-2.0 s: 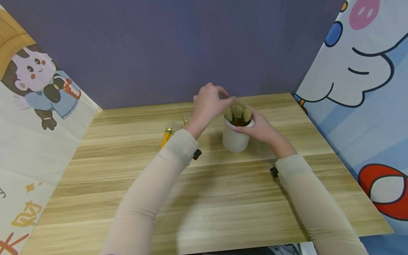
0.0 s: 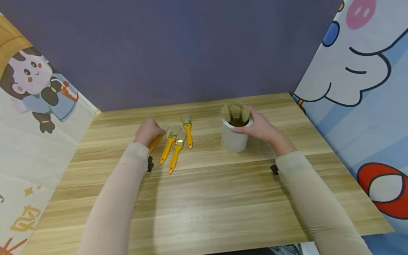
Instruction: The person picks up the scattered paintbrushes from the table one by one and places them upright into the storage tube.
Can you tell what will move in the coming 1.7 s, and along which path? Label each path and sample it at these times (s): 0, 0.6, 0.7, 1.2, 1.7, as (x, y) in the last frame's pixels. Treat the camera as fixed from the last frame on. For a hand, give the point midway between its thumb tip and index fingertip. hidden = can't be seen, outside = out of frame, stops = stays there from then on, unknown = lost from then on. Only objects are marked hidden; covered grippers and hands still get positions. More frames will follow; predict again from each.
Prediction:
yellow-handled paintbrush: (159, 139) (157, 137) (156, 137) (167, 99) (216, 70)
left hand: (163, 134) (162, 132) (161, 130) (166, 93) (214, 59)

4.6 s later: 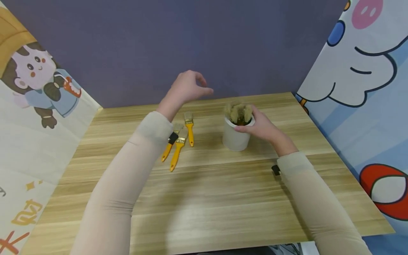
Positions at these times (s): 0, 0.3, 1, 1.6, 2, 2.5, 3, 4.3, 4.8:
yellow-handled paintbrush: (170, 145) (170, 145) (170, 145) (170, 141) (161, 137) (161, 135) (183, 89) (239, 110) (240, 116)
left hand: (211, 88) (188, 101) (169, 133) (170, 133) (167, 130) (168, 131) (179, 82) (243, 100) (245, 102)

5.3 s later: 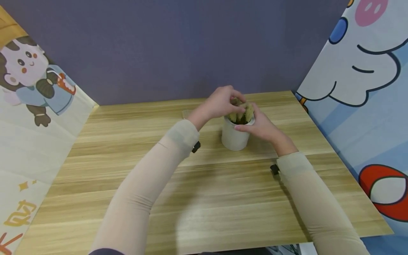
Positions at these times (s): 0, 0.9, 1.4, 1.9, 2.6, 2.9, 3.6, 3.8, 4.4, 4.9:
yellow-handled paintbrush: (177, 148) (177, 148) (177, 148) (176, 148) (168, 140) (174, 127) (185, 107) (191, 102) (229, 94) (238, 104)
left hand: (248, 106) (209, 99) (180, 131) (181, 137) (175, 126) (177, 114) (184, 93) (190, 87) (227, 72) (240, 83)

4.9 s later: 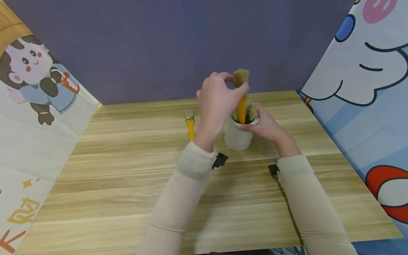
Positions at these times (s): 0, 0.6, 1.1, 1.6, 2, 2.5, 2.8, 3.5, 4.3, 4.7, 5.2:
yellow-handled paintbrush: (242, 103) (242, 109) (239, 110) (236, 115) hidden hidden hidden hidden hidden hidden hidden
left hand: (243, 81) (246, 108) (239, 112) (234, 109) (205, 111) (192, 117) (189, 120) (189, 123) (191, 122) (192, 115) (191, 117)

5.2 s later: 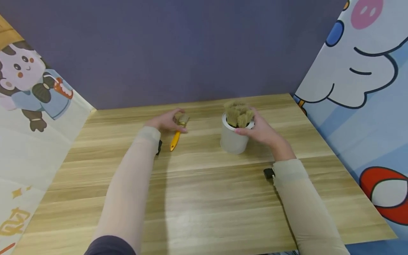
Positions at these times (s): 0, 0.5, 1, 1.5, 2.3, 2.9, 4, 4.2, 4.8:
yellow-handled paintbrush: (178, 132) (174, 129) (174, 129) (181, 108) (222, 80) (234, 102) (242, 120) stops
left hand: (187, 121) (182, 128) (183, 129) (186, 100) (223, 69) (236, 91) (243, 119) (243, 121) (246, 115)

